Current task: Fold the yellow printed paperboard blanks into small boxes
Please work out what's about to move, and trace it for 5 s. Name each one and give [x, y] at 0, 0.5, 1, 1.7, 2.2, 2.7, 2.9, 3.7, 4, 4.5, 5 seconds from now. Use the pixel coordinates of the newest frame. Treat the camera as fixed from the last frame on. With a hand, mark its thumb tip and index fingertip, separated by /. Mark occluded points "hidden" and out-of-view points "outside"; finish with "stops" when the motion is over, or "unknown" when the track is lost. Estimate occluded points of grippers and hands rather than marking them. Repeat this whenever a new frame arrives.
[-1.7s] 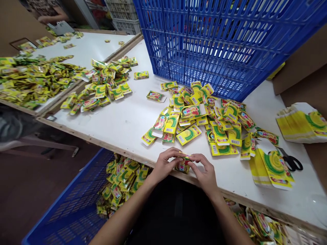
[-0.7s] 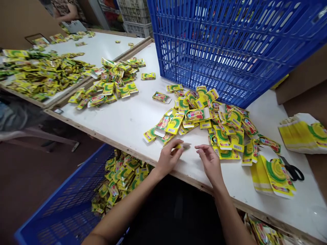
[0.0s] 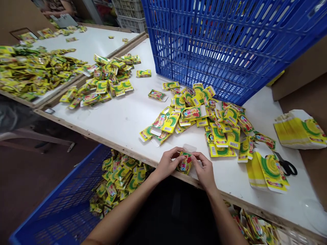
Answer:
yellow printed paperboard box: [185, 162] [184, 163] [184, 162] [135, 152] hidden hidden hidden hidden hidden hidden hidden
yellow printed paperboard box: [171, 122] [171, 122] [171, 122] [171, 122] [180, 147] [183, 163] [182, 164] [183, 163] [183, 163] [182, 164] hidden
left hand: [186, 158]/[187, 155] [187, 155]/[188, 152] [188, 152]/[188, 152] [142, 149]/[142, 148] [179, 147]/[172, 140] [183, 160]/[183, 154] [182, 157]/[183, 154] [186, 152]/[186, 153] [187, 151]/[187, 152] [187, 156]/[188, 154] [137, 154]/[140, 147]
right hand: [192, 157]/[189, 156] [191, 157]/[190, 155] [192, 154]/[192, 154] [175, 132]/[179, 130] [178, 161]/[177, 155] [190, 159]/[191, 152] [187, 159]/[185, 159] [190, 155]/[188, 154] [190, 152]/[189, 154] [189, 158]/[187, 157] [195, 117]/[195, 118]

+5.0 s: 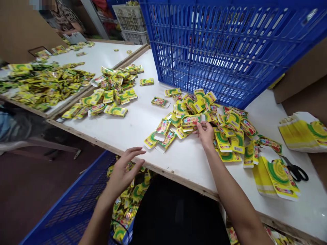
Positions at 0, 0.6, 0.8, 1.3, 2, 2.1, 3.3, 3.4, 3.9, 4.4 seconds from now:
yellow printed paperboard box: [192, 120] [191, 172] [189, 171] [192, 171] [191, 168] [188, 168] hidden hidden hidden hidden
yellow printed paperboard box: [163, 127] [163, 127] [163, 127] [163, 127] [163, 127] [163, 127] [163, 127] [163, 127] [190, 168] [195, 171]
left hand: [143, 160]/[146, 153] [183, 177]/[184, 169] [183, 175]/[185, 168] [192, 162]/[193, 157] [192, 161]/[194, 159] [187, 160]/[190, 158] [166, 137]/[164, 137] [162, 135]/[163, 136] [185, 154]/[187, 153] [195, 162]/[197, 158]
right hand: [198, 122]/[198, 122] [199, 179]/[198, 174] [197, 175]/[193, 171] [197, 162]/[194, 159] [198, 161]/[196, 160] [194, 162]/[191, 161] [193, 161]/[189, 159] [195, 161]/[191, 158] [195, 162]/[199, 156] [202, 162]/[200, 156]

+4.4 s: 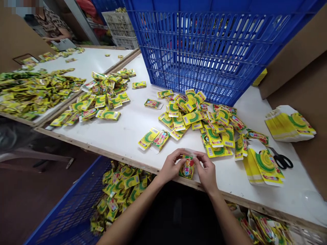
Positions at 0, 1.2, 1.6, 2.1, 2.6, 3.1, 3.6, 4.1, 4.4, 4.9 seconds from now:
yellow printed paperboard box: [187, 167] [181, 163] hidden hidden hidden hidden hidden hidden hidden hidden
yellow printed paperboard box: [161, 140] [161, 140] [161, 140] [162, 153] [181, 164] [184, 165] [184, 167] [184, 167] [180, 165] hidden
left hand: [188, 159]/[189, 155] [177, 155]/[180, 155] [151, 154]/[150, 153] [152, 148]/[154, 149] [181, 158]/[181, 154] [184, 158]/[188, 159] [186, 158]/[188, 156] [186, 160]/[189, 158] [177, 156]/[180, 155] [149, 146]/[144, 134]
right hand: [195, 158]/[193, 153] [197, 160]/[195, 155] [194, 160]/[191, 159] [194, 160]/[191, 158] [190, 161]/[191, 157] [191, 159]/[187, 160] [190, 161]/[188, 158] [191, 162]/[188, 159] [194, 162]/[192, 154] [194, 161]/[190, 159]

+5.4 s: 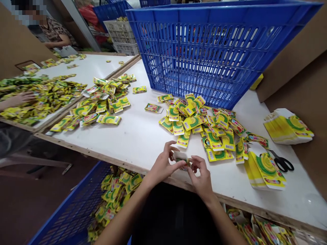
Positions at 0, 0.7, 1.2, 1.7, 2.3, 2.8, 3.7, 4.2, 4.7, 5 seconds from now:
yellow printed paperboard box: [183, 161] [188, 170] [189, 170] [188, 169] hidden hidden hidden hidden hidden hidden
yellow printed paperboard box: [183, 140] [183, 140] [183, 140] [183, 140] [183, 138] [185, 170] [190, 170] [189, 171] [140, 168] hidden
left hand: [185, 163]/[179, 146] [188, 165]/[188, 161] [189, 162]/[190, 158] [189, 159]/[189, 160] [133, 162]/[135, 157] [185, 165]/[185, 158] [190, 162]/[189, 157] [190, 165]/[192, 162] [138, 161]/[137, 153] [158, 161]/[160, 153]
right hand: [188, 167]/[191, 157] [195, 163]/[192, 163] [194, 163]/[193, 160] [194, 160]/[193, 161] [185, 156]/[180, 150] [194, 162]/[194, 155] [193, 163]/[191, 161] [195, 166]/[193, 163] [214, 154]/[210, 146] [222, 149]/[216, 141]

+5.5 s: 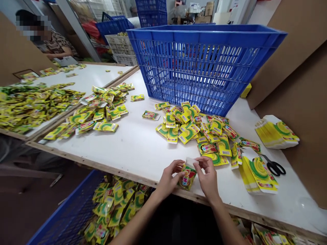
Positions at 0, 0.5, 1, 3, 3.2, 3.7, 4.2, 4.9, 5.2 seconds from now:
yellow printed paperboard box: [215, 159] [215, 159] [215, 159] [200, 163] [198, 164] [186, 175] [184, 179] stops
yellow printed paperboard box: [208, 148] [208, 148] [208, 148] [202, 152] [194, 157] stops
left hand: [186, 173]/[186, 164] [182, 169]/[183, 163] [185, 168]/[186, 166] [202, 244]/[219, 237] [192, 178]/[190, 159] [187, 171]/[185, 161] [185, 170]/[185, 167] [186, 165]/[188, 165] [185, 169]/[188, 168]
right hand: [195, 164]/[197, 160] [191, 167]/[190, 161] [189, 169]/[188, 166] [203, 168]/[207, 163] [199, 163]/[202, 165] [195, 169]/[196, 164] [190, 169]/[188, 167] [190, 166]/[188, 166] [191, 171]/[188, 169]

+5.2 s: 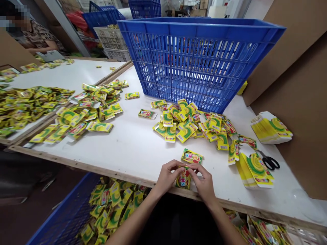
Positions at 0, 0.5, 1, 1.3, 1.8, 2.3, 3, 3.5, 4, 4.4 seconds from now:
yellow printed paperboard box: [192, 157] [189, 156] [184, 174] [181, 176] [179, 177] [179, 176] hidden hidden hidden hidden
yellow printed paperboard box: hidden hidden [185, 133] [185, 133] [185, 133] [185, 133] [183, 133] [179, 165] [180, 178] [180, 177]
left hand: [185, 169]/[187, 167] [129, 172]/[130, 167] [182, 174]/[182, 161] [181, 175]/[182, 167] [181, 167]/[182, 166] [181, 166]/[182, 166] [120, 170]/[121, 165] [183, 166]/[182, 162] [182, 172]/[181, 167] [181, 169]/[181, 162]
right hand: [190, 170]/[187, 169] [197, 164]/[197, 164] [196, 169]/[193, 169] [188, 173]/[187, 168] [186, 169]/[184, 168] [186, 167]/[184, 168] [182, 141]/[181, 138] [178, 184]/[173, 180] [188, 171]/[189, 166] [189, 167]/[187, 164]

